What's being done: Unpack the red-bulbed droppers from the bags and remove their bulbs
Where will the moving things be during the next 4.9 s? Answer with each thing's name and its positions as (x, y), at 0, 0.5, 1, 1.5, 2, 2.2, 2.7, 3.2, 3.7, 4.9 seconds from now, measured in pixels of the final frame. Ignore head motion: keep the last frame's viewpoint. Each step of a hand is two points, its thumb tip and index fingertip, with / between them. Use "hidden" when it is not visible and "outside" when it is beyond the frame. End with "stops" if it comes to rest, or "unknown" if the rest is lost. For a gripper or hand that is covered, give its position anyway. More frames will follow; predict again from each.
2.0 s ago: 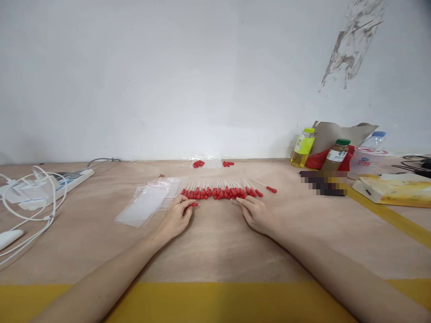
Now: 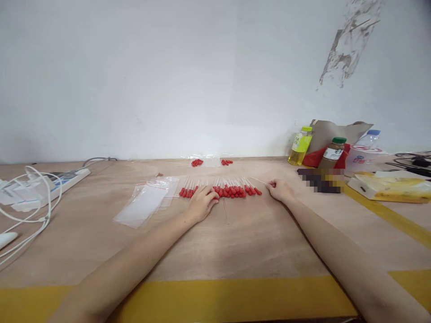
red-bulbed dropper: (264, 182) (256, 183) (229, 194) (221, 210) (218, 216) (220, 216) (247, 197) (250, 202) (251, 202) (257, 200)
left hand: (218, 199)/(219, 199) (189, 204)/(187, 203) (185, 200)/(183, 197) (210, 213)/(213, 208) (206, 214)/(209, 217) (202, 213)/(206, 216) (206, 208)/(211, 206) (225, 217)/(225, 214) (218, 207)/(217, 204) (209, 217)/(209, 214)
right hand: (268, 184)/(269, 185) (256, 182)/(253, 182) (238, 199)/(236, 200) (225, 210)/(226, 210) (225, 218)/(228, 217) (231, 215)/(235, 217) (254, 200)/(249, 199) (246, 209)/(249, 206) (246, 207)/(249, 203) (227, 214)/(224, 210)

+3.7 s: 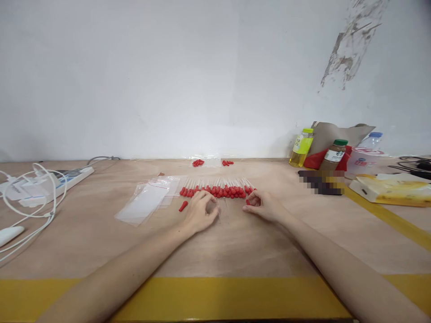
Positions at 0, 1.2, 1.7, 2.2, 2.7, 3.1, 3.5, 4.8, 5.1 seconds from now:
red rubber bulb: hidden (212, 214) (211, 220) (211, 222) (187, 192) (176, 201) (179, 205) hidden (179, 204)
clear dropper tube: hidden (225, 212) (225, 220) (225, 222) (236, 201) (233, 206) (223, 210) hidden hidden
clear dropper tube: hidden hidden hidden hidden hidden hidden hidden (220, 198) (223, 209)
left hand: (218, 206)/(217, 204) (209, 216)/(209, 213) (212, 220)/(209, 223) (211, 221)/(207, 227) (187, 195)/(190, 195) (180, 202)/(176, 199) (181, 195)/(177, 199) (199, 208)/(203, 209) (200, 211)/(202, 214)
right hand: (245, 207)/(249, 203) (227, 213)/(224, 209) (225, 220)/(225, 222) (227, 223)/(228, 226) (240, 204)/(235, 202) (235, 205)/(234, 208) (223, 219)/(227, 209) (229, 215)/(230, 191) (229, 215)/(231, 188)

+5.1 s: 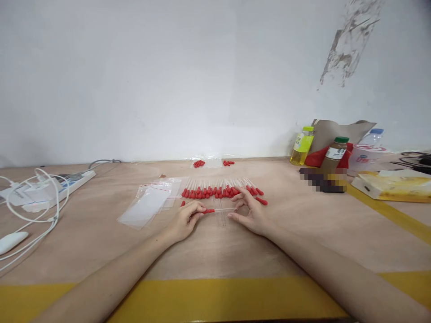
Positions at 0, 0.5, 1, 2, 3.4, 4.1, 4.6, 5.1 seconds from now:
red rubber bulb: (209, 211) (215, 211) (216, 217) (176, 207) hidden hidden hidden hidden
red rubber bulb: hidden hidden hidden hidden (207, 190) (208, 204) (214, 216) (214, 222)
clear dropper tube: hidden hidden hidden hidden hidden (223, 200) (226, 218) (226, 222)
left hand: (202, 212)/(205, 215) (217, 217)/(220, 209) (216, 218)/(214, 222) (179, 196)/(178, 197) (211, 187)/(209, 189) (201, 205)/(204, 207) (218, 220)/(216, 218) (215, 222)/(210, 226)
right hand: (231, 215)/(233, 188) (229, 211)/(226, 211) (228, 217)/(228, 219) (224, 217)/(226, 211) (211, 228)/(211, 212) (224, 210)/(223, 195) (225, 217)/(225, 219) (226, 222)/(227, 225)

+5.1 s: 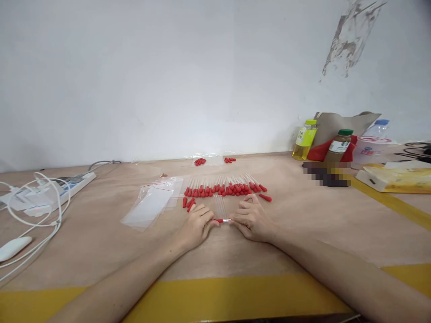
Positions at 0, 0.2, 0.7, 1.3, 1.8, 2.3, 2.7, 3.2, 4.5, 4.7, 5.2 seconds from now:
red rubber bulb: (218, 221) (203, 212) (180, 192) (181, 203) hidden hidden hidden hidden hidden hidden hidden
clear dropper tube: (230, 221) (240, 210) (237, 204) (225, 210) (225, 210) (225, 210) hidden hidden hidden hidden hidden
red rubber bulb: hidden hidden hidden hidden (193, 192) (195, 187) (217, 209) (218, 213) (185, 199) (186, 200) hidden
left hand: (219, 221)/(214, 225) (207, 214)/(207, 217) (183, 194)/(183, 190) (194, 201)/(189, 197) (200, 190)/(195, 191) (198, 185)/(193, 192) (213, 212)/(211, 215) (219, 215)/(219, 213) (193, 199)/(189, 198) (194, 199)/(189, 198) (213, 190)/(204, 190)
right hand: (231, 220)/(232, 223) (239, 210)/(237, 213) (235, 202)/(234, 204) (221, 222)/(228, 211) (229, 207)/(228, 197) (233, 205)/(233, 198) (232, 211)/(227, 197) (230, 214)/(228, 213) (232, 206)/(230, 205) (225, 213)/(227, 205) (237, 197)/(236, 195)

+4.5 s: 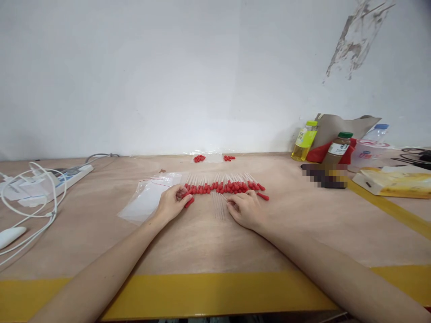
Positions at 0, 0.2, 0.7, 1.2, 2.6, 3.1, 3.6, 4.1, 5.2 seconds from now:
red rubber bulb: hidden hidden (202, 186) (193, 192) (197, 201) (177, 188) (179, 197) hidden hidden
clear dropper tube: hidden hidden hidden hidden (242, 198) (232, 202) (226, 207) (227, 208) hidden
red rubber bulb: hidden hidden hidden hidden hidden hidden hidden (184, 189) (216, 205)
left hand: (192, 195)/(187, 194) (192, 196)/(188, 194) (212, 187)/(203, 186) (201, 190)/(198, 191) (201, 203)/(205, 201) (179, 190)/(175, 185) (180, 189)/(176, 190) (186, 185)/(181, 189) (216, 208)/(218, 204)
right hand: (230, 204)/(228, 202) (222, 210)/(225, 202) (235, 194)/(234, 193) (234, 200)/(234, 185) (240, 201)/(237, 202) (234, 201)/(232, 201) (223, 216)/(227, 206) (229, 203)/(231, 202) (229, 207)/(224, 206)

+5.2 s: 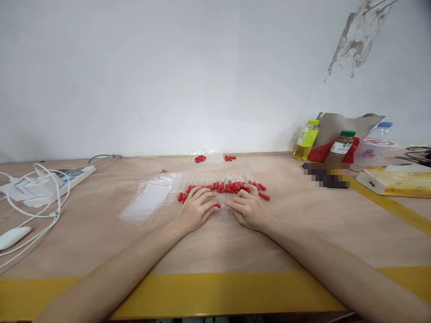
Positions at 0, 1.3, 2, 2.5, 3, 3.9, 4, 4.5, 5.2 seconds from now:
red rubber bulb: (217, 205) (182, 181) (179, 191) hidden hidden hidden hidden hidden hidden
clear dropper tube: (228, 206) (233, 196) (229, 204) (229, 207) (229, 207) hidden hidden hidden hidden
red rubber bulb: hidden hidden hidden hidden hidden (214, 205) (215, 209) (216, 212) (178, 183)
clear dropper tube: hidden hidden hidden hidden hidden (225, 206) (227, 208) (227, 212) (236, 199)
left hand: (217, 208)/(218, 204) (181, 185)/(185, 182) (187, 188)/(183, 190) (189, 185)/(184, 188) unknown
right hand: (229, 207)/(225, 206) (240, 198)/(235, 196) (232, 201)/(230, 198) (234, 196)/(231, 194) (235, 194)/(231, 198) (229, 207)/(222, 202) (228, 209)/(222, 205) (231, 211)/(225, 214) (241, 201)/(237, 201)

